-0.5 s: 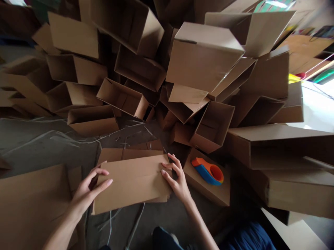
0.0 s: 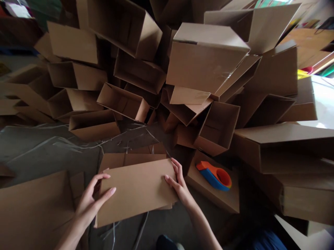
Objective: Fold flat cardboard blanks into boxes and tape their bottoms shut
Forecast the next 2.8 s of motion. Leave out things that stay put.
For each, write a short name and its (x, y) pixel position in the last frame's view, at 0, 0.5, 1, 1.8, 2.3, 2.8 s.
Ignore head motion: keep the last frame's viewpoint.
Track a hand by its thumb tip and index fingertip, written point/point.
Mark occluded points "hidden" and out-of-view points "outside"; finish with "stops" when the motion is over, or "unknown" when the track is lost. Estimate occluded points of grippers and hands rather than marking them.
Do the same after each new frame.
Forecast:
brown cardboard box: (137, 190) (137, 189) (142, 173) (141, 174) stops
left hand: (114, 185)/(108, 177) (111, 180)/(105, 170) (121, 166)/(116, 156) (119, 168)/(110, 155) stops
right hand: (167, 175)/(170, 159) (166, 174)/(169, 160) (168, 162)/(171, 149) (168, 163)/(170, 148) (169, 162)/(170, 148) (167, 166)/(172, 149)

